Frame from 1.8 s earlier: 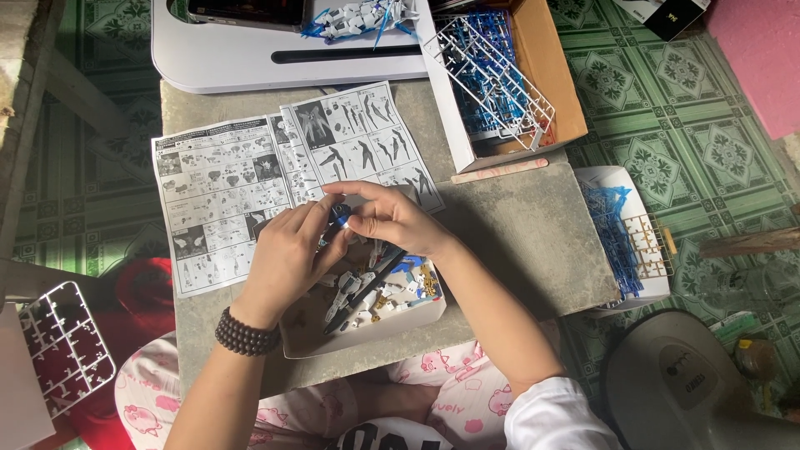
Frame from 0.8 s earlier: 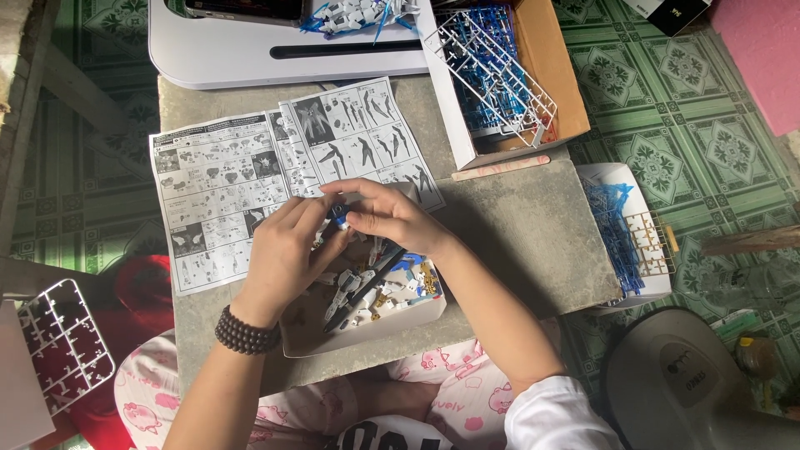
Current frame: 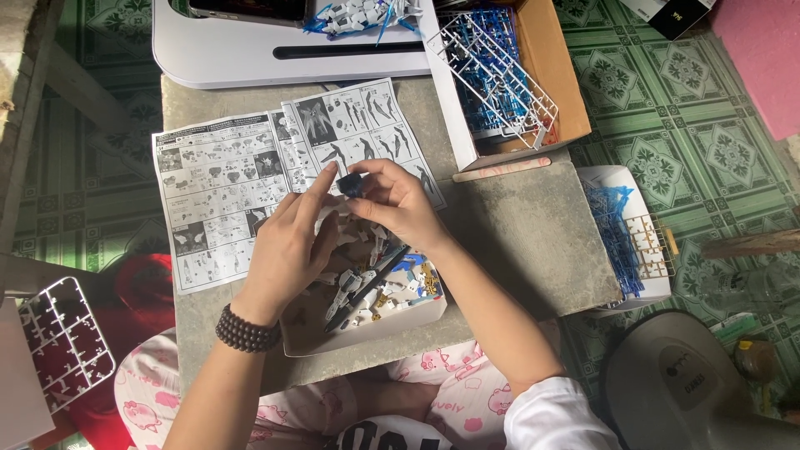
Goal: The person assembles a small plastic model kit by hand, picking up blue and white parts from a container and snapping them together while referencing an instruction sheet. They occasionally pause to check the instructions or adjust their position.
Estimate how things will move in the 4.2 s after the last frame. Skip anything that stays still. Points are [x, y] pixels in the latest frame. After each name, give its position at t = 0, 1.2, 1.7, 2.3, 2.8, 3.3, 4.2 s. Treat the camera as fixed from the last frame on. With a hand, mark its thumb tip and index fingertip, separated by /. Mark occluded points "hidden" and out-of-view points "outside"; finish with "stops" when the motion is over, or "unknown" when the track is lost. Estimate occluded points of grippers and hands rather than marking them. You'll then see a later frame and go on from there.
left hand: [333, 214]/[337, 162] [334, 225]/[339, 178] [332, 225]/[338, 181] [333, 226]/[338, 181] [327, 225]/[337, 182] [322, 230]/[337, 179] [324, 223]/[337, 187]
right hand: [349, 205]/[350, 168] [347, 207]/[353, 175] [349, 206]/[353, 175] [349, 206]/[352, 177] [350, 205]/[352, 178] [349, 206]/[351, 176] [362, 190]/[338, 170]

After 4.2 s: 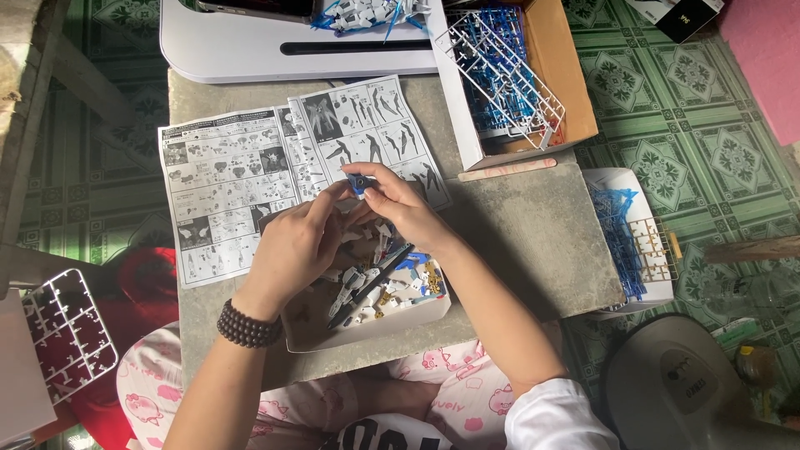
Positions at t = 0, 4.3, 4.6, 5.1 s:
dark blue and white model subassembly: [358, 185] [381, 164] [377, 165] [381, 156]
left hand: [328, 221]/[342, 185] [479, 415]/[433, 405] [193, 160]/[201, 143] [222, 200]/[218, 188]
right hand: [366, 188]/[342, 168] [393, 173]/[371, 152] [389, 164]/[368, 148] [389, 162]/[376, 137]

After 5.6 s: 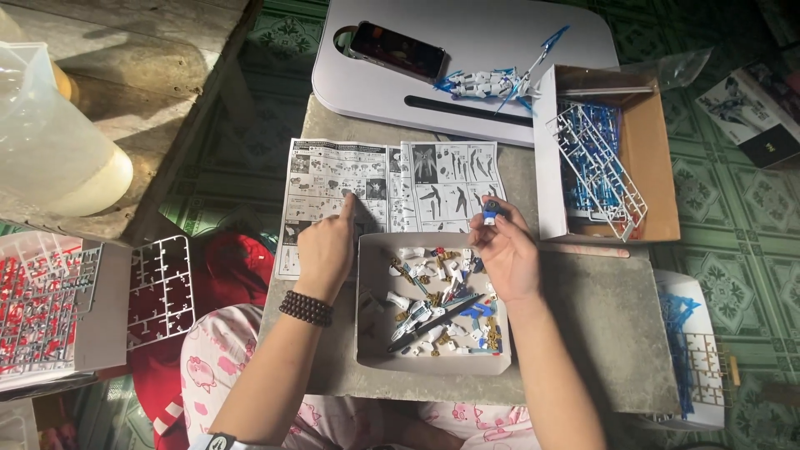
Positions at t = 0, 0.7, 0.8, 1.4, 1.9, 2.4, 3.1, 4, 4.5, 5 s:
dark blue and white model subassembly: [491, 211] [483, 215] [482, 216] [479, 218] [476, 221] [473, 221] [479, 221] [486, 223] [489, 225] hidden
left hand: [342, 225]/[349, 196] [341, 230]/[366, 202] [343, 228]/[368, 202] [345, 228]/[368, 200] [345, 228]/[368, 199] [345, 227]/[366, 199] [361, 228]/[375, 210] [437, 258]/[435, 256] [448, 253]/[447, 247] [435, 229]/[435, 229]
right hand: [500, 218]/[489, 196] [492, 220]/[479, 199] [491, 220]/[477, 199] [488, 223]/[473, 205] [483, 224]/[470, 206] [483, 225]/[469, 208] [486, 225]/[475, 208] [486, 229]/[484, 217] [495, 228]/[488, 215] [452, 268]/[452, 262]

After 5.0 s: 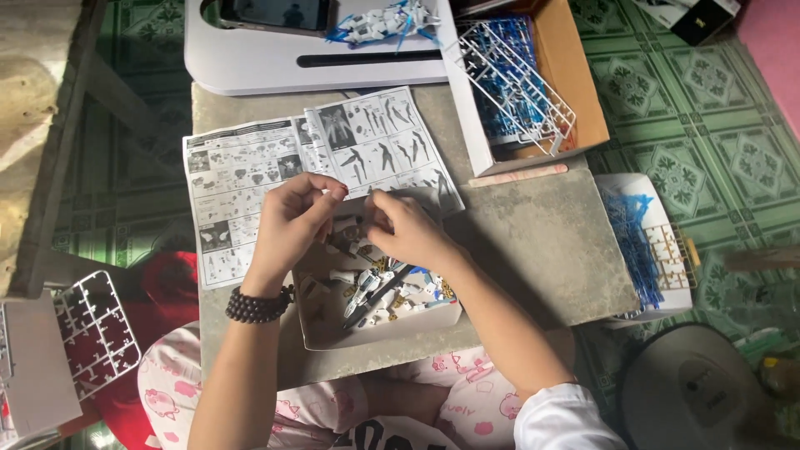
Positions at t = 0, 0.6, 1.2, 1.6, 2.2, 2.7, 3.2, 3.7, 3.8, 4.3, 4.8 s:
tiny red model part: [342, 193] [335, 189] [345, 202] [358, 206] [357, 204] [356, 204] [357, 205] [356, 205] [356, 205] hidden hidden
left hand: [338, 194]/[341, 194] [332, 194]/[334, 192] [340, 210]/[342, 200] [345, 215]/[354, 207] [349, 217]/[353, 204] [343, 216]/[350, 202] [349, 218]/[353, 202] [349, 214]/[352, 201] [349, 214]/[352, 201] [348, 218]/[352, 203] [346, 217]/[351, 208]
right hand: [374, 230]/[372, 223] [360, 221]/[358, 220] [374, 194]/[371, 198] [369, 200]/[368, 200] [367, 199]/[367, 201] [363, 204]/[363, 211] [363, 201]/[362, 206] [363, 204]/[363, 206] [361, 203]/[362, 207] stops

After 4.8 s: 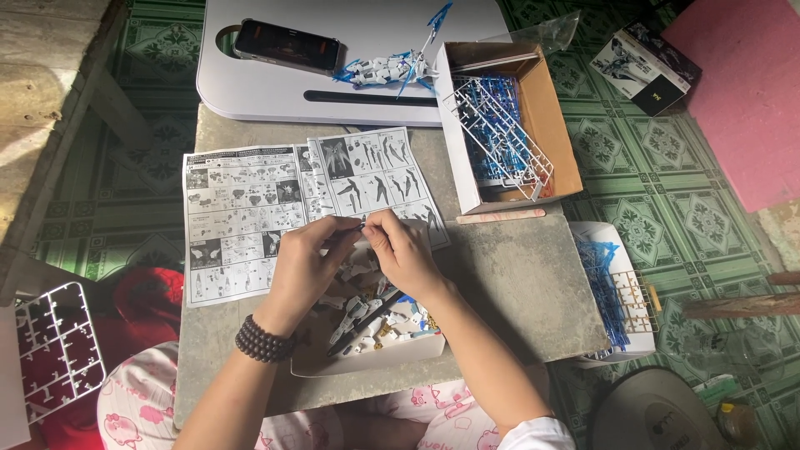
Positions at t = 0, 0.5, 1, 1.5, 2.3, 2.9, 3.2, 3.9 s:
left hand: [349, 239]/[355, 231] [349, 239]/[356, 227] [351, 240]/[357, 229] [350, 243]/[358, 231] [350, 244]/[361, 229] [341, 294]/[337, 292] [342, 301]/[338, 292] [344, 286]/[340, 270]
right hand: [367, 225]/[369, 234] [364, 229]/[368, 241] [367, 230]/[371, 245] [365, 233]/[368, 246] [365, 232]/[362, 233] [379, 216]/[363, 237] [385, 213]/[365, 237] [365, 238]/[352, 242]

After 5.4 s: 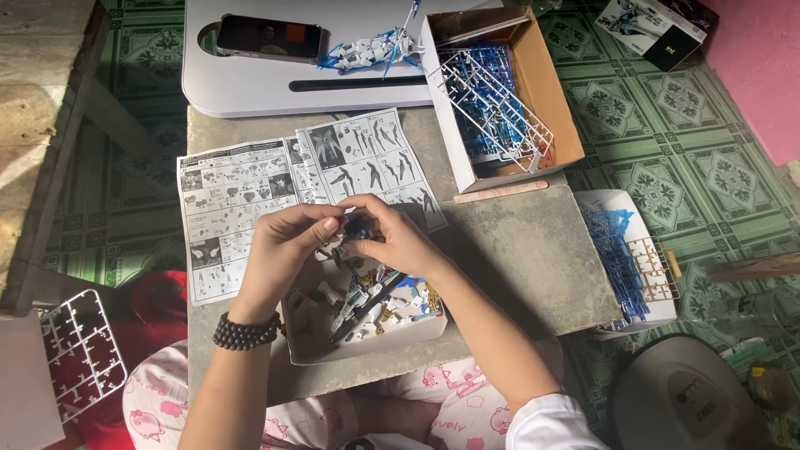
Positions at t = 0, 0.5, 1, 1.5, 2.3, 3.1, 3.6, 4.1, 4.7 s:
dark blue and white model subassembly: [359, 229] [356, 225] [364, 227] [366, 224] [367, 223] [365, 213] stops
left hand: [336, 222]/[339, 214] [345, 223]/[342, 209] [356, 227]/[357, 224] [355, 223]/[354, 222] [358, 225]/[354, 225] [362, 225]/[356, 212] [346, 215]/[353, 207] [344, 216]/[351, 208] [354, 222]/[355, 209]
right hand: [345, 249]/[340, 207] [351, 243]/[350, 218] [353, 244]/[351, 221] [353, 236]/[352, 209] [354, 234]/[353, 198] [360, 225]/[355, 184] [356, 220]/[362, 197] stops

